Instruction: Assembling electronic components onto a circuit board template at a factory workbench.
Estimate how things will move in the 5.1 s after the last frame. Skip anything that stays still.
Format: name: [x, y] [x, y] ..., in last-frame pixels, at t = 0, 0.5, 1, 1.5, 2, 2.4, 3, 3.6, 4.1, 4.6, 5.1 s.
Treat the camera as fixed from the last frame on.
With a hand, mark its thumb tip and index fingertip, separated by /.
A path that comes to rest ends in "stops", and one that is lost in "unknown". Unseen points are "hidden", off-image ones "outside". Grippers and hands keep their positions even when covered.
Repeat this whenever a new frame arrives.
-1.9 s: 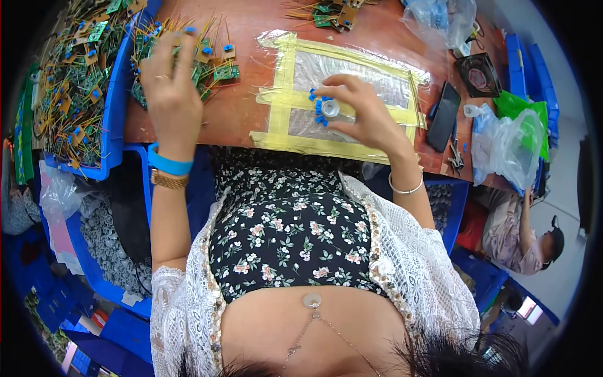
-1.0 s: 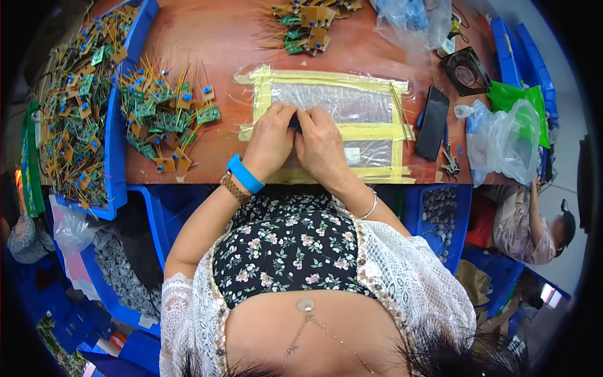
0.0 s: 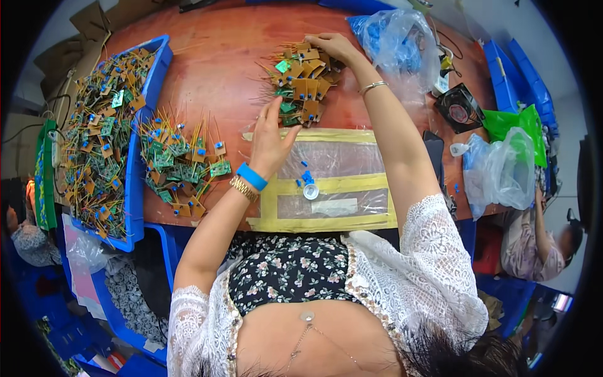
pile of wired circuit boards: [301, 80] [300, 92] [291, 117] stops
small brown wired circuit board: hidden hidden [241, 86] [269, 181] [272, 186] [270, 186] [269, 184] [194, 141] hidden hidden hidden
small brown wired circuit board: hidden hidden hidden hidden hidden hidden hidden hidden hidden [269, 118] [267, 182]
small blue button cap: hidden hidden hidden hidden [283, 187] [271, 182] [271, 180] [195, 136] hidden hidden hidden
left hand: [299, 129]/[285, 100] [279, 106]/[268, 94] [250, 90]/[244, 79] [260, 212]/[263, 195] [271, 214]/[271, 203] [273, 213]/[274, 193] [275, 213]/[275, 194] [206, 171]/[201, 150] [288, 123]/[283, 109] [259, 119]/[264, 112] [268, 168]/[273, 168]
right hand: [312, 38]/[320, 39] [327, 63]/[334, 54] [308, 157]/[311, 153] [292, 191]/[283, 185] [288, 187]/[289, 184] [276, 182]/[282, 180] [274, 181]/[283, 182] [321, 161]/[321, 156] [296, 181]/[298, 180] [298, 183]/[294, 179] [289, 188]/[290, 185]

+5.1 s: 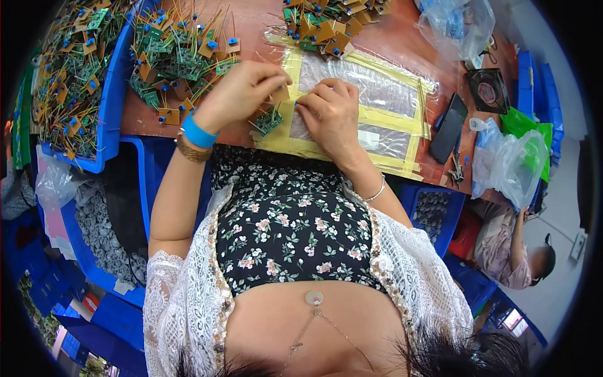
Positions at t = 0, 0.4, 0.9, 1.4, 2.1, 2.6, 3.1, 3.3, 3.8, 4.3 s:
small brown wired circuit board: hidden hidden hidden hidden hidden hidden hidden [292, 23] [271, 75] [270, 108]
small blue button cap: hidden hidden [301, 104] [294, 104] [281, 99] [279, 90] hidden hidden hidden hidden
left hand: [285, 76]/[289, 79] [281, 118]/[283, 95] [274, 133]/[285, 106] [276, 134]/[284, 107] [277, 133]/[285, 108] [262, 126]/[273, 105] [293, 31]/[288, 9] [299, 28]/[294, 9] [277, 94]/[288, 70] [277, 124]/[272, 86]
right hand: [302, 106]/[304, 102] [305, 105]/[304, 101] [311, 106]/[312, 101] [300, 106]/[304, 103] [287, 101]/[292, 100] [323, 87]/[325, 82] [345, 89]/[347, 83] [336, 93]/[337, 87] [320, 88]/[322, 81] [315, 104]/[310, 97]

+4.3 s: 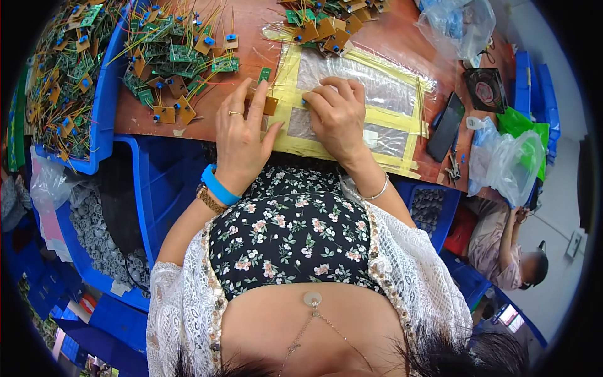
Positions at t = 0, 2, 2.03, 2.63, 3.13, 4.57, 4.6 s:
small brown wired circuit board: [269, 106] [280, 100] [280, 100] [277, 102] [277, 103] hidden hidden
small blue button cap: hidden [292, 116] [292, 116] [295, 107] [278, 99] hidden hidden
left hand: [275, 122]/[271, 84] [279, 131]/[285, 115] [279, 131]/[285, 115] [275, 132]/[280, 119] [276, 132]/[282, 115] [295, 80]/[304, 57] [320, 90]/[334, 79]
right hand: [314, 102]/[309, 95] [309, 105]/[306, 100] [307, 108]/[305, 103] [304, 111]/[306, 104] [287, 101]/[293, 100] [547, 190]/[540, 161] [553, 203]/[551, 178]

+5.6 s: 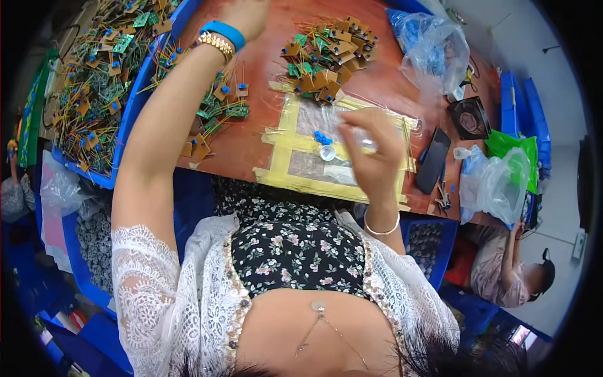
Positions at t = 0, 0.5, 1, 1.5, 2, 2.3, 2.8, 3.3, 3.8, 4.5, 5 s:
small brown wired circuit board: hidden hidden hidden [278, 47] [275, 133] [278, 137] [281, 140] [282, 139] [279, 140] [266, 125] [188, 72]
small blue button cap: hidden hidden hidden [309, 127] [308, 127] hidden hidden hidden [279, 137] [268, 120] [190, 67]
left hand: [262, 18]/[265, 6] [221, 4]/outside [278, 52]/[280, 41] [287, 54]/[286, 39] [277, 158]/[288, 139] [276, 168]/[285, 148] [278, 172]/[286, 153] [282, 171]/[286, 153] [283, 172]/[286, 153] [256, 153]/[269, 133] [299, 98]/[296, 77]
right hand: [351, 128]/[353, 118] [317, 132]/[317, 124] [316, 131]/[316, 125] [314, 129]/[314, 121] [314, 129]/[314, 123] [310, 137]/[307, 134] [308, 139]/[306, 133] [301, 139]/[303, 134] [284, 138]/[291, 137] [324, 119]/[325, 113] [314, 135]/[317, 130]

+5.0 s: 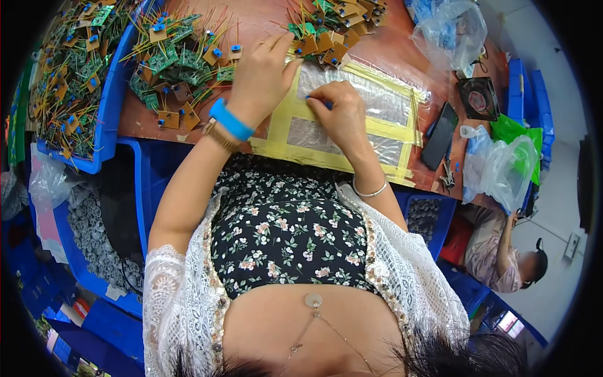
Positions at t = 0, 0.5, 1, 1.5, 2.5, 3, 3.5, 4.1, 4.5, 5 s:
small brown wired circuit board: hidden [284, 53] [273, 80] [279, 102] [281, 107] [281, 107] [278, 108] [277, 105] [279, 106] [159, 21]
small blue button cap: hidden [311, 98] [302, 98] [301, 98] [295, 104] [294, 105] [280, 101] [277, 101] [233, 64] [164, 14]
left hand: [297, 61]/[294, 38] [288, 65]/[285, 39] [264, 105]/[271, 73] [276, 134]/[283, 118] [276, 140]/[280, 128] [275, 140]/[282, 123] [279, 139]/[283, 122] [282, 137]/[283, 121] [278, 135]/[282, 116] [189, 49]/[188, 17]
right hand: [313, 102]/[317, 96] [316, 104]/[319, 96] [300, 101]/[303, 101] [310, 99]/[308, 91] [303, 109]/[302, 105] [302, 109]/[304, 104] [286, 104]/[292, 101] [284, 102]/[290, 101] [292, 101]/[296, 96] [328, 104]/[330, 96]

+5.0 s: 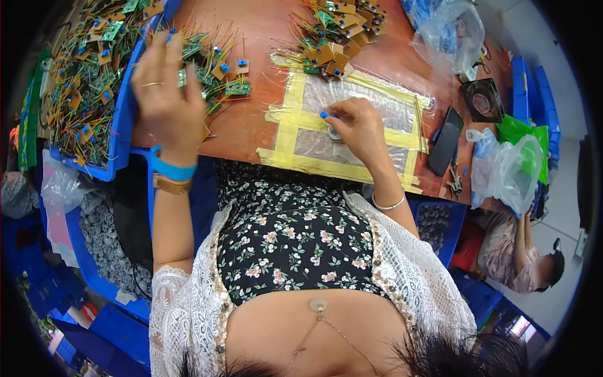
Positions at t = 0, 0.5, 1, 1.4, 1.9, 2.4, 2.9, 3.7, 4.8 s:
small brown wired circuit board: hidden [319, 50] [248, 105] [277, 113] [284, 120] [284, 121] [286, 121] [212, 58] hidden
small blue button cap: [323, 115] [319, 107] [307, 111] [307, 113] [285, 117] [284, 117] [287, 116] [215, 50] hidden
left hand: [197, 66]/[195, 35] [317, 60]/[317, 39] [264, 107]/[269, 92] [276, 143]/[286, 120] [287, 153]/[292, 131] [289, 153]/[293, 131] [291, 152]/[294, 130] [215, 96]/[225, 66] [342, 67]/[346, 49]
right hand: [333, 116]/[335, 107] [326, 111]/[329, 104] [313, 113]/[314, 108] [314, 117]/[315, 109] [294, 119]/[298, 115] [291, 117]/[296, 114] [292, 119]/[298, 117] [328, 105]/[328, 99] [313, 115]/[314, 108]

